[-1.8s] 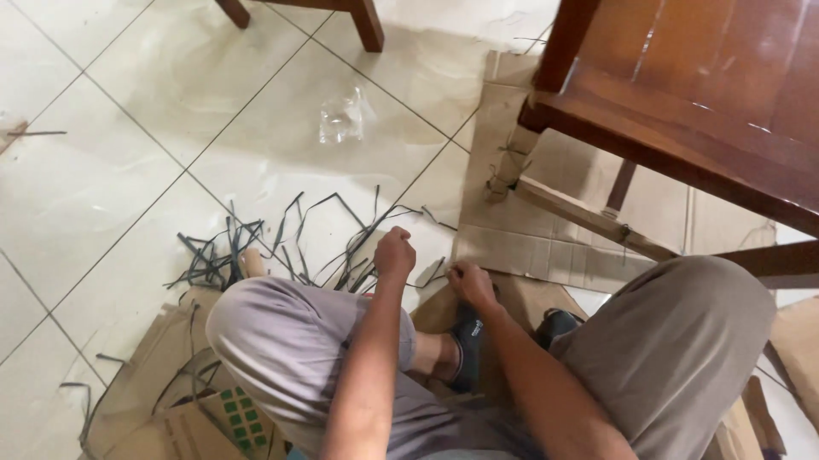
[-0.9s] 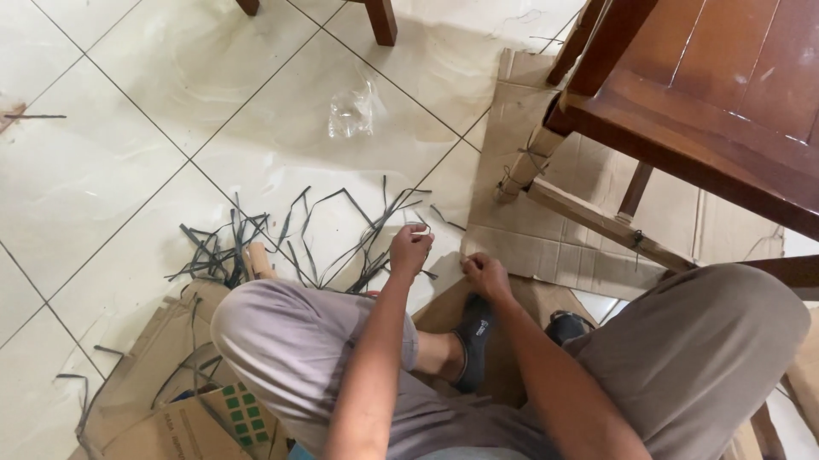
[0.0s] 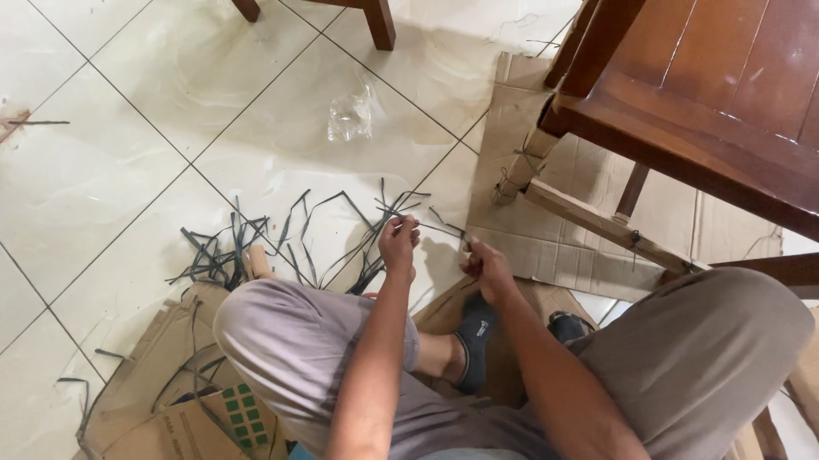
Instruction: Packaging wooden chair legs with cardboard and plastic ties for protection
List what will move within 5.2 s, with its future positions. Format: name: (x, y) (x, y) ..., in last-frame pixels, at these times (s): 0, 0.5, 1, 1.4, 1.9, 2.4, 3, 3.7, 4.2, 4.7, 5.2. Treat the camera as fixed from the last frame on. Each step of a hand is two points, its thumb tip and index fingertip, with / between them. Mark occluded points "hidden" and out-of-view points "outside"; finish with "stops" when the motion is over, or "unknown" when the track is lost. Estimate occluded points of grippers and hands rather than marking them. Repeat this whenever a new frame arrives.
black plastic tie: (440, 229) (482, 235) (538, 240) (550, 247) (570, 229) (556, 213) (568, 202) (561, 209) (555, 215) (558, 212) (558, 209)
left hand: (411, 218)/(409, 219) (459, 230)/(456, 228) (527, 245)/(524, 243) (535, 227)/(529, 231) (560, 212)/(560, 207) (555, 211)/(548, 214) (551, 208)/(548, 213) (553, 210)/(549, 219) (555, 211)/(549, 210) (549, 211)/(544, 213) (546, 210)/(543, 211)
right hand: (473, 239)/(468, 250) (505, 243)/(509, 256) (553, 245)/(551, 246) (610, 212)/(610, 208) (591, 196)/(588, 190) (581, 184)/(595, 191) (577, 204)/(575, 207) (552, 228)/(547, 224) (564, 245)/(574, 246) (572, 188)/(573, 206) (561, 187)/(571, 193)

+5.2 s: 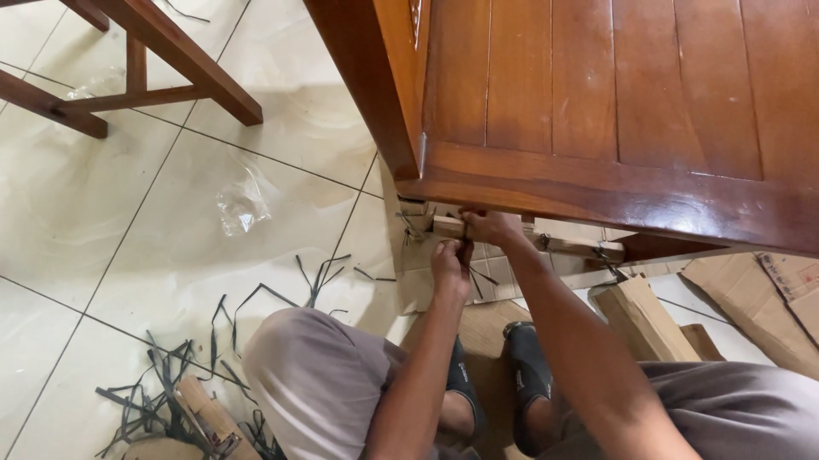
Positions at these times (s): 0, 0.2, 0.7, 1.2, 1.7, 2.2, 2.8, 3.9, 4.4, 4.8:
left hand: (457, 240)/(455, 242) (457, 240)/(454, 241) (458, 240)/(464, 247) (467, 242)/(473, 244) (466, 243)/(471, 244) (466, 254)/(469, 254) (468, 238)/(463, 241) (454, 224)/(467, 236) (461, 248)/(467, 235) (458, 231)/(458, 234)
right hand: (459, 220)/(472, 219) (470, 216)/(483, 215) (488, 219)/(478, 224) (490, 248)/(484, 248) (482, 253)/(481, 252) (470, 233)/(472, 236) (469, 240)/(467, 231) (475, 238)/(480, 240) (470, 240)/(464, 240) (468, 241)/(465, 239)

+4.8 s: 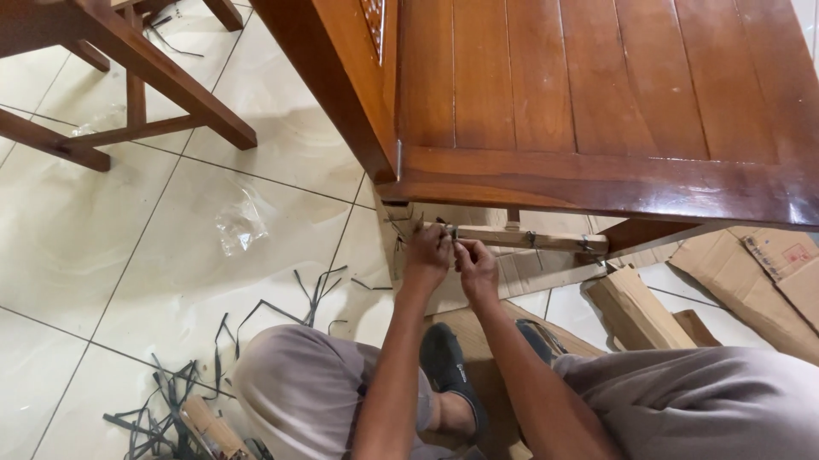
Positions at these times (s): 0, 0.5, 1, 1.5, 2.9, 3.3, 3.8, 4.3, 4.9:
left hand: (447, 236)/(447, 239) (449, 219)/(445, 219) (449, 216)/(452, 225) (463, 227)/(458, 234) (454, 238)/(447, 214) (453, 238)/(444, 219) (452, 240)/(445, 218) (452, 238)/(449, 225) (456, 243)/(460, 234)
right hand: (457, 245)/(454, 243) (459, 260)/(460, 257) (461, 261)/(458, 253) (468, 240)/(466, 233) (457, 234)/(464, 232) (461, 237)/(463, 232) stops

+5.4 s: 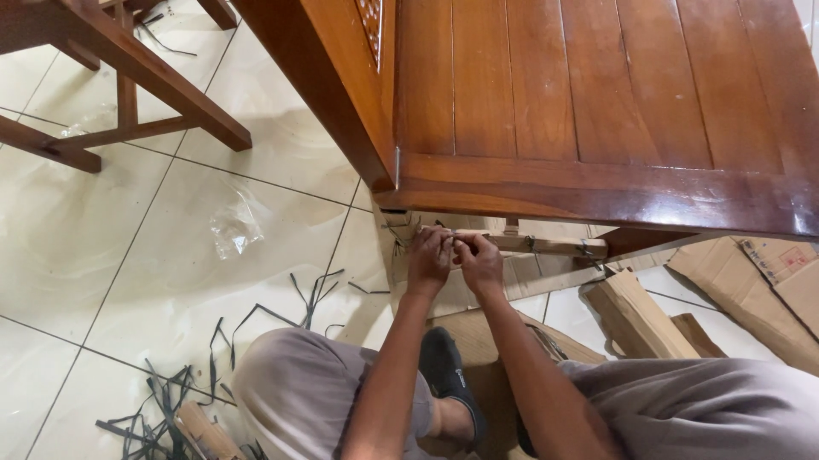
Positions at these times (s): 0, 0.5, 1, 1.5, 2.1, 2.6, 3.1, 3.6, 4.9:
black plastic tie: (453, 238) (449, 237) (452, 240) (449, 239) (451, 235) (459, 238) (467, 237) (470, 236) (455, 224)
varnished wooden chair: (553, 115) (553, 115) (553, 115) (553, 115) (553, 115) (553, 115) (604, 87) (611, 66) (594, 90)
left hand: (451, 238)/(451, 237) (440, 227)/(440, 226) (443, 230)/(444, 228) (442, 227)/(443, 226) (444, 231)/(450, 226) (458, 249)/(460, 229) (499, 276)/(478, 245) (505, 284)/(480, 243) (609, 315)/(608, 307)
right hand: (459, 243)/(456, 238) (456, 252)/(457, 249) (458, 255)/(457, 256) (454, 259)/(452, 258) (458, 271)/(453, 274) (502, 290)/(498, 293) (684, 243)/(733, 227) (680, 255)/(725, 242) (628, 324)/(630, 300)

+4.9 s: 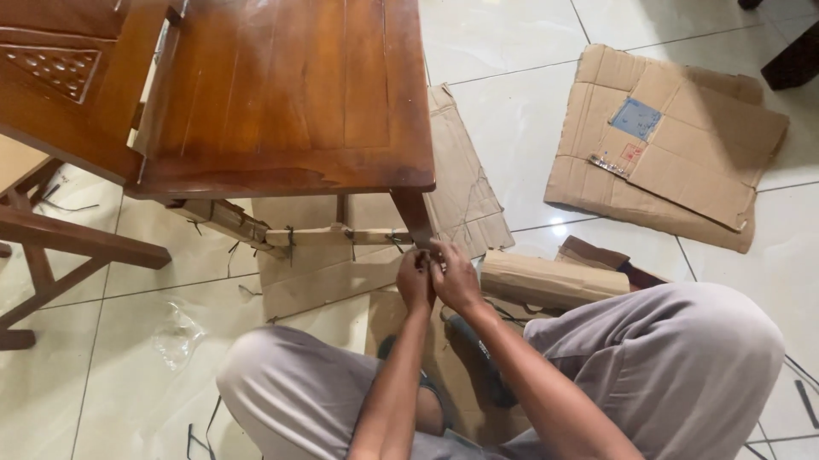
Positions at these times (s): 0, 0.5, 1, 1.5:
folded cardboard sleeve: (553, 281) (553, 286) (548, 268) (521, 226)
left hand: (427, 260)/(427, 254) (488, 284)/(475, 270) (486, 260)/(486, 264) (470, 254)/(472, 255)
right hand: (433, 259)/(427, 241) (487, 283)/(484, 277) (529, 281)/(524, 288) (519, 271)/(522, 271)

